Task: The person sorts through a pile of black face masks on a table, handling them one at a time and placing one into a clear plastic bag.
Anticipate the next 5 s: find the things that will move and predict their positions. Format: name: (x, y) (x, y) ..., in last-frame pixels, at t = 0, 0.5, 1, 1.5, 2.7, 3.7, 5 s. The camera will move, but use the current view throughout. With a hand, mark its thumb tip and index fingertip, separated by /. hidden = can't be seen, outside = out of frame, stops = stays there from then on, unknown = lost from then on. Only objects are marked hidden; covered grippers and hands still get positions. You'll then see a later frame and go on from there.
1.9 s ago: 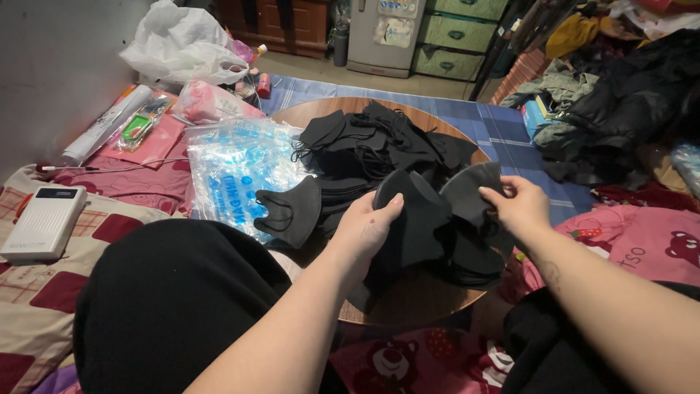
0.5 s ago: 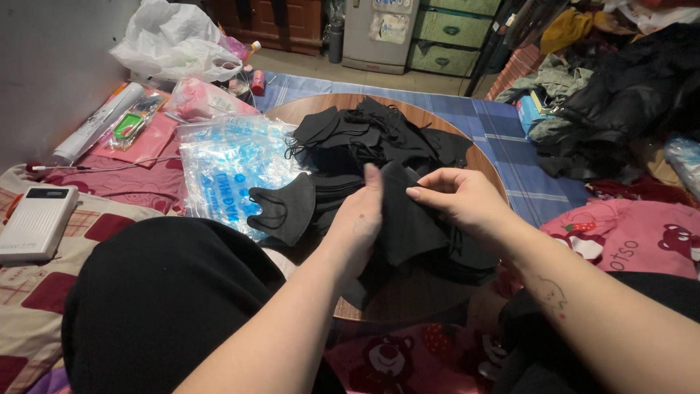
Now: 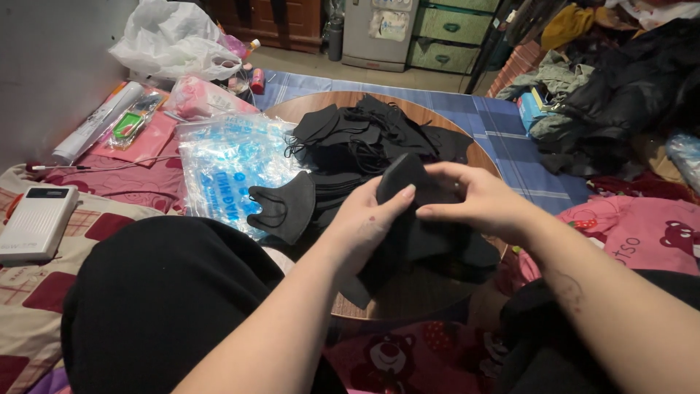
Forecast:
stack of black face masks: (411, 208) (413, 207) (429, 196) (427, 197) (435, 208) (412, 231) (425, 249)
clear plastic bag with blue print: (232, 175) (232, 175) (232, 175) (241, 165) (407, 171) (378, 212) (379, 161)
left hand: (427, 183)/(416, 184) (422, 187)/(413, 184) (218, 150)/(223, 164) (215, 191)/(197, 180) (372, 184)/(371, 134) (352, 163)/(353, 175) (398, 184)/(405, 174)
right hand: (418, 216)/(412, 171) (430, 195)/(422, 176) (439, 177)/(443, 181) (437, 182)/(439, 186) (440, 177)/(413, 183) (416, 219)/(422, 221) (420, 226)/(424, 225)

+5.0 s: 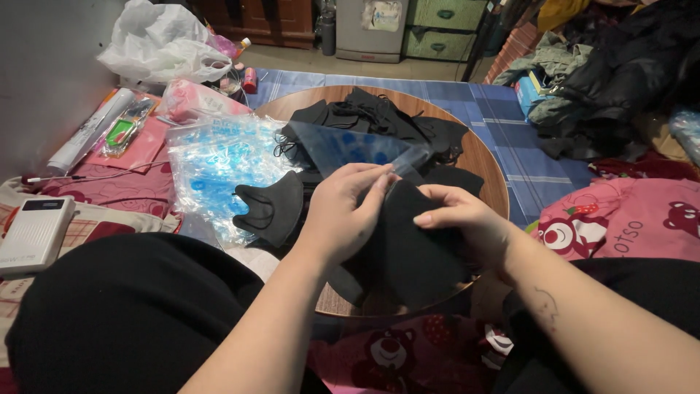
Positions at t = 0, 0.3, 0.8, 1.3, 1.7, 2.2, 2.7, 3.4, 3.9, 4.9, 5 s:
stack of black face masks: (418, 243) (426, 225) (434, 224) (441, 216) (452, 235) hidden hidden (410, 212) (404, 210) (390, 213) (391, 212)
clear plastic bag with blue print: (359, 155) (366, 152) (370, 153) (375, 159) (369, 181) (378, 189) (389, 183) (399, 203) (404, 204) (409, 208) (409, 208)
left hand: (387, 178)/(395, 167) (398, 182)/(406, 164) (414, 193)/(424, 171) (416, 185)/(425, 165) (454, 217)/(462, 198) (475, 229)/(484, 214) (480, 246)/(480, 219) (384, 186)/(369, 194) (391, 197)/(382, 200) (413, 205)/(403, 201) (410, 203)/(396, 200)
right hand: (412, 220)/(416, 218) (421, 199)/(409, 193) (421, 179)/(411, 179) (428, 170)/(417, 170) (427, 189)/(424, 182) (428, 189)/(421, 187) (425, 199)/(430, 172) (413, 200)/(414, 182) (413, 199)/(420, 178) (406, 211)/(417, 202) (406, 211)/(414, 198)

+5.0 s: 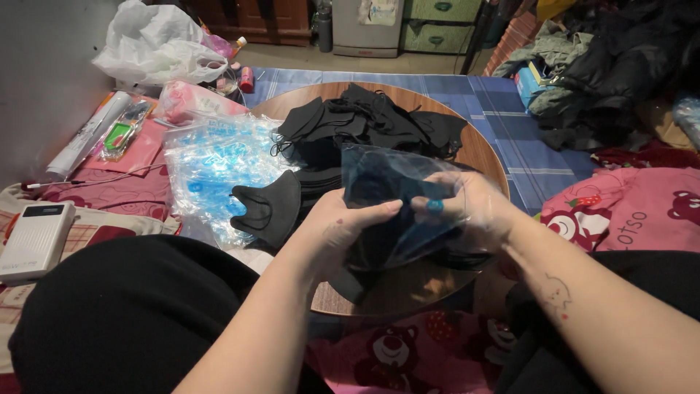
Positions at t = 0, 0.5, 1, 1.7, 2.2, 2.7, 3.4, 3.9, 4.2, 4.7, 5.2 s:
stack of black face masks: (388, 210) (367, 161) (395, 167) (436, 161) hidden hidden hidden hidden hidden hidden hidden
clear plastic bag with blue print: (407, 206) (367, 155) (393, 156) (426, 157) hidden hidden hidden hidden hidden hidden hidden
black face mask: hidden hidden hidden hidden (438, 156) (438, 156) (438, 156) (438, 156) (438, 156) (438, 156) (396, 174)
left hand: (406, 202)/(393, 198) (360, 157)/(364, 160) (373, 152)/(377, 164) (353, 138)/(360, 156) (300, 178)/(320, 183) (280, 195)/(298, 205) (285, 199)/(301, 208) (290, 202)/(305, 214) (294, 203)/(306, 217) (323, 204)/(324, 205) (344, 209)/(344, 212)
right hand: (404, 209)/(412, 196) (401, 185)/(397, 187) (428, 170)/(428, 162) (482, 153)/(457, 157) outside outside outside unknown

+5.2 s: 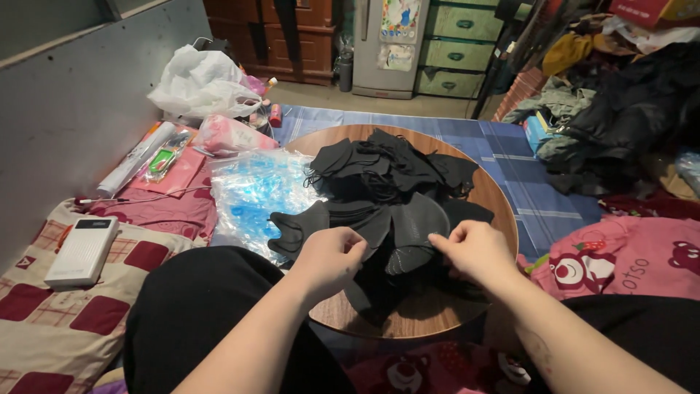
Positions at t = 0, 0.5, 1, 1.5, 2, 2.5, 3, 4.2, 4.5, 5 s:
black face mask: (418, 230) (500, 175) (397, 259) (364, 234) (342, 241) (333, 244) (342, 242) (362, 250) (361, 253) (381, 253)
black face mask: hidden (418, 232) (418, 232) (418, 232) (423, 224) (429, 216) (449, 194) (390, 247) (388, 248) hidden
left hand: (363, 244)/(363, 247) (359, 243)/(365, 256) (399, 235)/(399, 253) (359, 206)/(371, 221) (365, 210)/(377, 222) (365, 208)/(376, 220) (367, 211)/(377, 222) (374, 196)/(381, 210) (372, 198)/(384, 211) (383, 214)/(387, 213)
right hand: (430, 237)/(450, 251) (535, 179)/(538, 182) (399, 215)/(392, 206) (442, 223)/(440, 226) (424, 235)/(444, 252) (445, 219)/(460, 220) (476, 201)/(482, 196) (388, 217)/(394, 211) stops

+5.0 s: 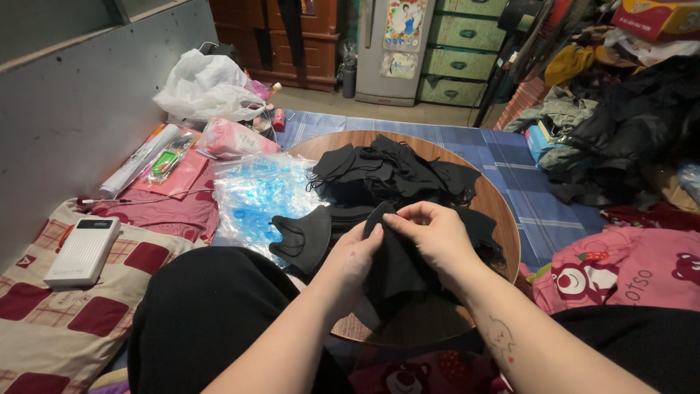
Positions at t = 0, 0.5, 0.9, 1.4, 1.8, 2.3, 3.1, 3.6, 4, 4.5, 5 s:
black face mask: hidden hidden hidden (472, 235) (474, 233) (474, 236) (474, 237) (480, 237) (484, 204) (397, 245) (395, 245)
left hand: (387, 219)/(391, 218) (382, 214)/(390, 216) (374, 216)/(377, 219) (384, 224)/(386, 227) (384, 224)/(388, 226) (385, 224)/(385, 226) (381, 218)/(386, 224) (381, 220)/(387, 226) (379, 218)/(385, 224) (366, 204)/(390, 217) (359, 200)/(389, 218)
right hand: (386, 219)/(397, 216) (390, 219)/(399, 212) (450, 213)/(456, 213) (475, 239)/(495, 233) (493, 211)/(511, 223) (490, 232)/(509, 236) (473, 242)/(494, 227) (485, 237)/(498, 231) (492, 186)/(502, 181) (395, 225)/(403, 215) (392, 227)/(400, 218)

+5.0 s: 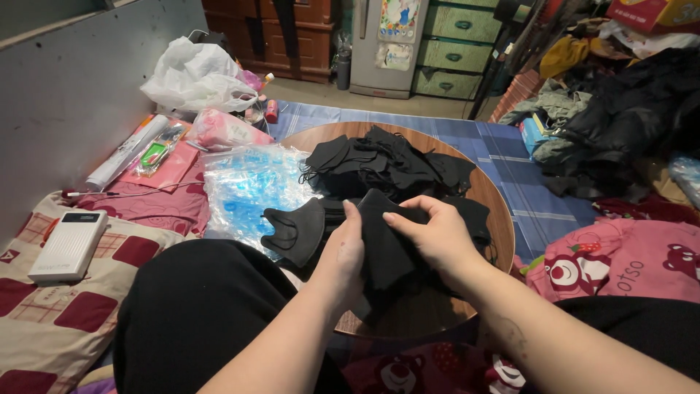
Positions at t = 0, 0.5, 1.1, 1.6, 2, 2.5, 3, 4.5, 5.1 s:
black face mask: (375, 244) (395, 244) (393, 245) (390, 246) (392, 247) (391, 246) (390, 246) (383, 242) (373, 246)
black face mask: hidden hidden (469, 253) (469, 253) (469, 253) (469, 253) (469, 253) (449, 225) (400, 246)
left hand: (352, 193)/(383, 212) (387, 214)/(393, 218) (368, 211)/(370, 220) (370, 212)/(370, 219) (368, 212)/(367, 218) (371, 213)/(372, 220) (370, 212)/(371, 219) (362, 215)/(375, 222) (367, 203)/(385, 222)
right hand: (386, 220)/(394, 211) (380, 219)/(391, 203) (453, 224)/(463, 219) (460, 273)/(490, 264) (468, 269)/(483, 252) (502, 229)/(516, 234) (473, 282)/(498, 296) (482, 208)/(493, 223) (384, 212)/(389, 212)

